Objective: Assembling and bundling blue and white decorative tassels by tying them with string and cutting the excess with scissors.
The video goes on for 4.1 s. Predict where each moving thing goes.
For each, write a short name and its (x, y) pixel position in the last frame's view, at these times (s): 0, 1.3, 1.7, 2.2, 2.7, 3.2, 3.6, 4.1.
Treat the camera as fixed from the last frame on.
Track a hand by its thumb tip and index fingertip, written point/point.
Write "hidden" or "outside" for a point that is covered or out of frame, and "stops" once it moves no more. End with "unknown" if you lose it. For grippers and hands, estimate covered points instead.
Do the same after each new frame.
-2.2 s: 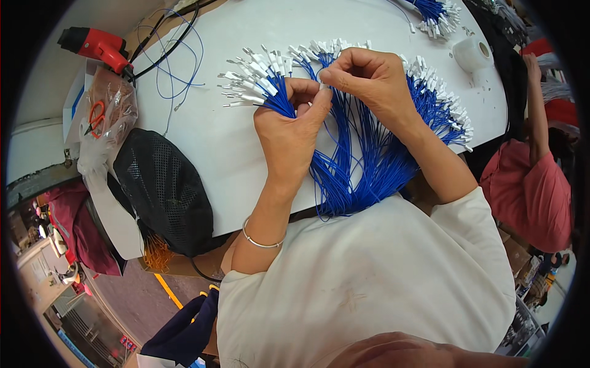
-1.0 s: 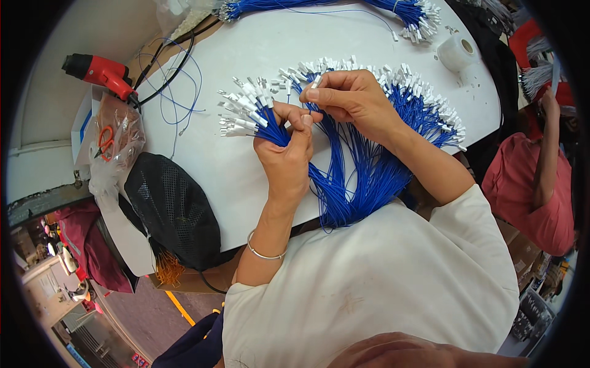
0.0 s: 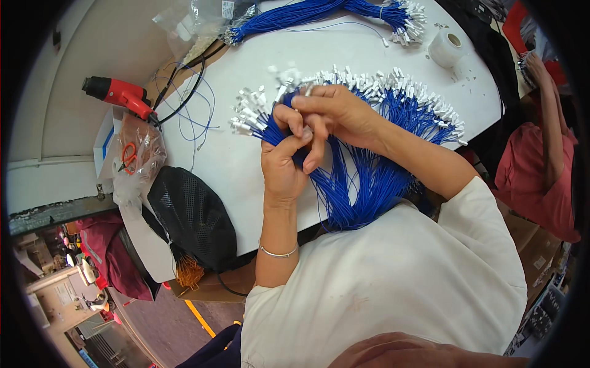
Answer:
bunch of blue strands with white tips: (321, 179) (319, 164) (312, 177) (314, 180) (314, 172) stops
left hand: (306, 131)/(298, 127) (297, 96)/(306, 93) (278, 103)/(297, 96) (274, 109)/(297, 110) (287, 103)/(298, 106) (291, 103)/(297, 105) stops
right hand: (294, 106)/(296, 124) (324, 81)/(335, 91) (338, 223)/(341, 219) (281, 107)/(278, 106) (293, 102)/(288, 97) (304, 87)/(301, 86) (304, 87)/(302, 89) (298, 95)/(294, 97)

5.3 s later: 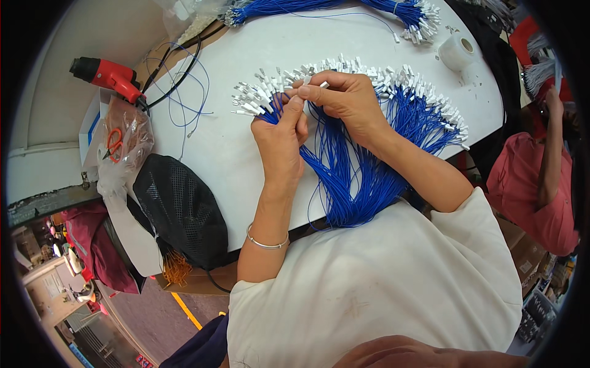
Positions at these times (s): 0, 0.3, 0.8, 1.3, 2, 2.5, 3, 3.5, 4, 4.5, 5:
left hand: (299, 99)/(302, 98) (303, 103)/(305, 102) (301, 102)/(300, 101) (308, 102)/(307, 105) (295, 95)/(297, 100) (303, 95)/(304, 99) (306, 99)/(309, 100) (302, 97)/(303, 94) (307, 98)/(308, 93) (307, 96)/(310, 92) (313, 100)/(313, 95)
right hand: (303, 90)/(303, 93) (308, 83)/(305, 84) (305, 86)/(301, 87) (300, 89)/(297, 86) (302, 88)/(302, 87) (309, 81)/(309, 77) (301, 94)/(302, 91) (305, 84)/(305, 81) (307, 84)/(306, 86) (312, 78)/(308, 80) (312, 76)/(308, 79)

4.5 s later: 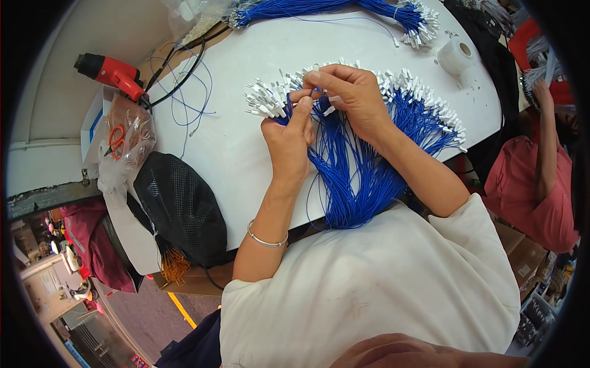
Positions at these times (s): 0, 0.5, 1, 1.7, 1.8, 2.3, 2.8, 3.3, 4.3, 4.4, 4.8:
right hand: (312, 80)/(309, 82) (313, 78)/(309, 81) (306, 88)/(300, 89) (308, 80)/(309, 82) (308, 79)/(309, 82) (312, 79)/(313, 84) (301, 94)/(300, 92) (309, 78)/(307, 77) (303, 88)/(298, 85) stops

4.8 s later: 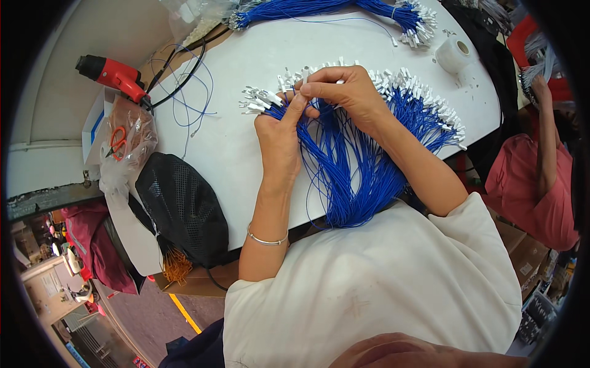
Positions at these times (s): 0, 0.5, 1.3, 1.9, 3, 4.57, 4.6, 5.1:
bunch of blue strands with white tips: (320, 162) (327, 167) (330, 169) (323, 168) stops
left hand: (302, 94)/(302, 91) (311, 100)/(308, 97) (316, 101)/(317, 103) (302, 92)/(307, 95) (307, 101)/(310, 96) (311, 104)/(292, 66) (309, 104)/(288, 64) (301, 103)/(295, 73)
right hand: (304, 87)/(300, 84) (308, 81)/(308, 83) (310, 79)/(310, 82) (307, 81)/(302, 78) (306, 81)/(304, 83) (297, 92)/(294, 86) (294, 96)/(291, 90) (307, 84)/(303, 81)

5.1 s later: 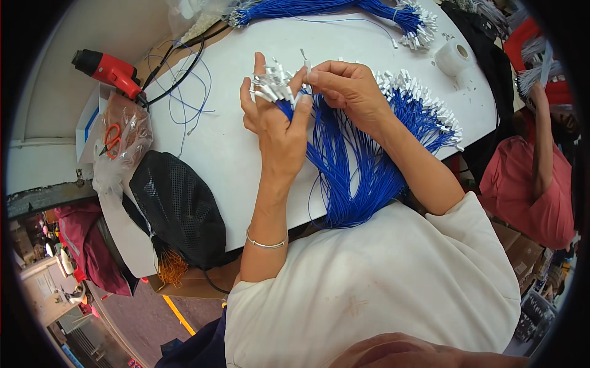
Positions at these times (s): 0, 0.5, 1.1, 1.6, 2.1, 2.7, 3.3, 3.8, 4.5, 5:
left hand: (302, 101)/(297, 71) (296, 86)/(297, 75) (303, 89)/(302, 86) (301, 93)/(303, 91) (313, 98)/(313, 95) (315, 95)/(314, 91) (302, 101)/(298, 65) (307, 96)/(315, 91) (315, 98)/(325, 103) (296, 89)/(303, 86)
right hand: (310, 82)/(306, 79) (311, 71)/(305, 68) (314, 71)/(309, 69) (307, 80)/(303, 80) (309, 80)/(306, 81) (317, 75)/(313, 71) (297, 100)/(293, 97) (309, 79)/(306, 78) stops

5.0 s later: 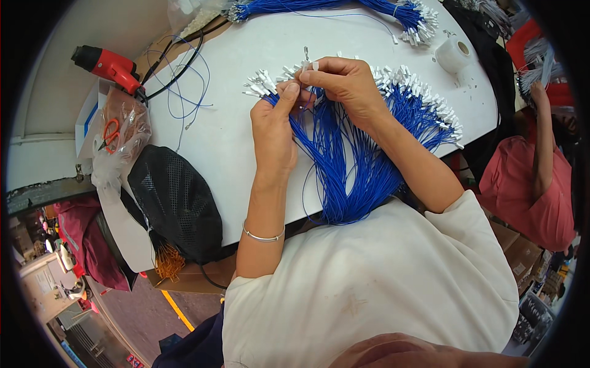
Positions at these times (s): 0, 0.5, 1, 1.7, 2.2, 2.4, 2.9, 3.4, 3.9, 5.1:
bunch of blue strands with white tips: (318, 160) (315, 160) (314, 162) (322, 160) (320, 160) (321, 161) (324, 163) (320, 160) (318, 161) (331, 144)
left hand: (292, 84)/(300, 81) (286, 79)/(296, 81) (293, 80)/(299, 87) (305, 81)/(310, 83) (295, 82)/(309, 83) (296, 83)/(303, 84) (304, 91)/(312, 88) (300, 100)/(315, 90) (305, 83)/(308, 87) (310, 80)/(319, 87)
right hand: (303, 75)/(300, 77) (314, 59)/(305, 58) (311, 58)/(310, 59) (313, 61)/(312, 66) (315, 64)/(311, 66) (306, 77)/(302, 75) (312, 69)/(309, 70) (302, 71)/(298, 69) (308, 65)/(302, 65) (325, 58)/(315, 58)

